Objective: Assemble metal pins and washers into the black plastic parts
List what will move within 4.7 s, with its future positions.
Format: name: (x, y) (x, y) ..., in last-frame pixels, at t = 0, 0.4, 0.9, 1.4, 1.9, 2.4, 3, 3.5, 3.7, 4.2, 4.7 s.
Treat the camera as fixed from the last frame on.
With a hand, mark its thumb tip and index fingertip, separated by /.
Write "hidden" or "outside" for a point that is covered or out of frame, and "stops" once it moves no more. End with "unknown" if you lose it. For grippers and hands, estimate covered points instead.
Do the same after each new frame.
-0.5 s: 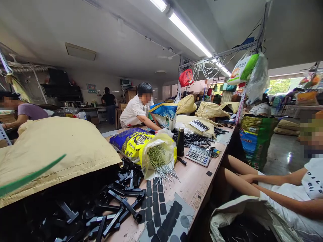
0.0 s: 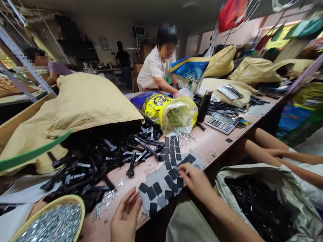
bunch of black plastic parts: hidden hidden hidden hidden (140, 159) (151, 149) (156, 157) (147, 164) (145, 165) (140, 166) (141, 169)
black plastic part with pin: hidden (196, 167) (197, 176) hidden hidden hidden hidden hidden hidden hidden hidden
left hand: (141, 199)/(135, 191) (136, 200)/(134, 195) (134, 200)/(133, 195) (113, 209)/(112, 201) (128, 173)/(138, 168) (145, 157)/(142, 152) (154, 161)/(152, 154) (158, 169)/(149, 157) (155, 166)/(148, 160) (147, 166)/(142, 161) (152, 167)/(146, 159)
right hand: (181, 174)/(178, 173) (189, 170)/(188, 173) (185, 176)/(185, 179) (225, 175)/(225, 171) (162, 155)/(151, 160) (161, 151)/(166, 150) (158, 158)/(159, 150) (159, 170)/(153, 154) (161, 150)/(162, 143) (161, 152)/(160, 148) (149, 165)/(145, 154)

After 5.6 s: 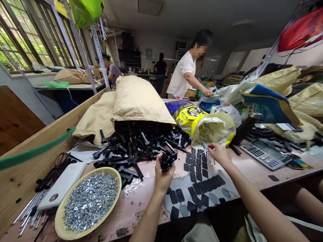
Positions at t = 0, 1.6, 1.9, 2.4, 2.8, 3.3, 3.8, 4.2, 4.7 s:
metal pin: (211, 152) (191, 139) (185, 152) (172, 160) (162, 166) (162, 164) (168, 158) (166, 158) (164, 160)
left hand: (173, 162)/(167, 157) (170, 163)/(165, 157) (174, 167)/(170, 159) (179, 163)/(173, 161) (178, 163)/(173, 161) (177, 162)/(171, 159) (177, 165)/(170, 158) (179, 166)/(172, 159) (163, 158)/(171, 158)
right hand: (208, 149)/(207, 148) (199, 141)/(196, 146) (195, 151)/(192, 156) (181, 159)/(180, 163) (172, 163)/(170, 165) (172, 161)/(170, 164) (176, 157)/(175, 157) (174, 160)/(173, 161) (173, 155)/(171, 158)

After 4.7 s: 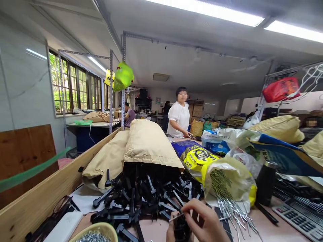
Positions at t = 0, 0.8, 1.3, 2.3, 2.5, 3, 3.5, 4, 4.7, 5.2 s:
bunch of black plastic parts: (181, 226) (187, 226) (182, 224) (190, 227) (190, 228) (185, 224) (187, 228) (188, 225) (190, 232) (186, 225)
metal pin: (176, 217) (200, 215) hidden hidden hidden hidden hidden hidden hidden hidden
metal pin: hidden hidden hidden hidden hidden (195, 198) (184, 199) hidden hidden hidden
left hand: (174, 214)/(184, 217) (197, 234)/(188, 220) (189, 222)/(185, 217) (196, 241)/(189, 222) (196, 241)/(189, 222) (194, 232)/(186, 220) (196, 235)/(188, 218) (197, 235)/(188, 221) (199, 241)/(191, 219) (195, 233)/(186, 218)
right hand: (186, 212)/(183, 215) (203, 208)/(202, 213) (220, 213)/(218, 215) (201, 215)/(198, 218) (200, 203)/(191, 199) (191, 201)/(195, 200) (188, 214)/(187, 203) outside (194, 219)/(185, 216) (223, 214)/(228, 219)

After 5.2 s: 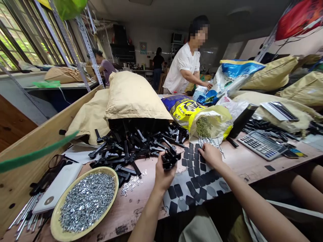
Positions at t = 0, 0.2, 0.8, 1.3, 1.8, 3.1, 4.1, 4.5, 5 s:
bunch of black plastic parts: (170, 159) (162, 156) (174, 161) (161, 156) (164, 150) (188, 146) (186, 154) (184, 161) (187, 153)
left hand: (176, 163)/(170, 155) (172, 160)/(166, 155) (175, 168)/(174, 156) (173, 161)/(167, 154) (181, 155)/(169, 146) (188, 157)/(189, 148) (145, 178)/(145, 178) (146, 174)/(148, 176) (167, 183)/(159, 179)
right hand: (199, 148)/(202, 150) (204, 151)/(206, 154) (184, 163)/(183, 166) (195, 155)/(191, 149) (194, 161)/(191, 160) (199, 158)/(196, 157) (179, 167)/(177, 166) (185, 157)/(182, 157) (181, 191)/(177, 188)

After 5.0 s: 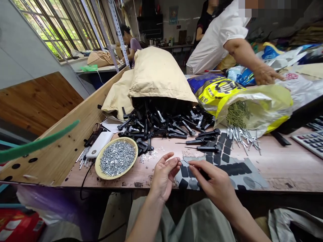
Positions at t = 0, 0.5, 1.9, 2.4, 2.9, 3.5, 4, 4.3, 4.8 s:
black plastic part with pin: (201, 172) (199, 175) (200, 176) (246, 180) (251, 176) (267, 214) hidden hidden hidden
black plastic part with pin: (208, 149) (208, 149) (208, 149) (208, 149) (208, 149) (208, 149) (208, 149) (201, 147) (193, 166)
left hand: (178, 160)/(172, 156) (180, 162)/(173, 157) (183, 165)/(175, 157) (180, 161)/(177, 157) (176, 162)/(175, 158) (156, 157)/(155, 154) (153, 156)/(153, 157) (169, 157)/(165, 154) (173, 156)/(169, 150)
right hand: (192, 171)/(188, 167) (190, 171)/(185, 167) (191, 173)/(188, 171) (236, 175)/(237, 179) (234, 171)/(235, 177) (241, 179)/(236, 183) (285, 196)/(288, 197) (195, 150)/(191, 149) (188, 162)/(185, 160)

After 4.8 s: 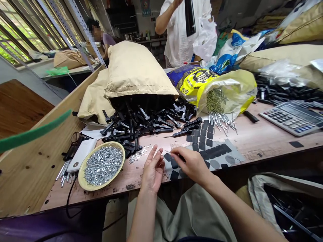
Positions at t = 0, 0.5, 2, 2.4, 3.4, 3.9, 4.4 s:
black plastic part with pin: (180, 157) (177, 160) (185, 164) (182, 161) (173, 158) (216, 158) (224, 160)
small metal washer: (162, 155) (165, 153) (172, 155) (169, 152) hidden hidden hidden
left hand: (161, 152)/(156, 146) (165, 153)/(158, 146) (171, 154)/(158, 144) (171, 153)/(158, 143) unknown
right hand: (174, 155)/(171, 154) (173, 157)/(171, 159) (180, 158)/(176, 159) (179, 156)/(175, 157) (173, 158)/(173, 158) (212, 154)/(207, 154) (218, 155)/(217, 158)

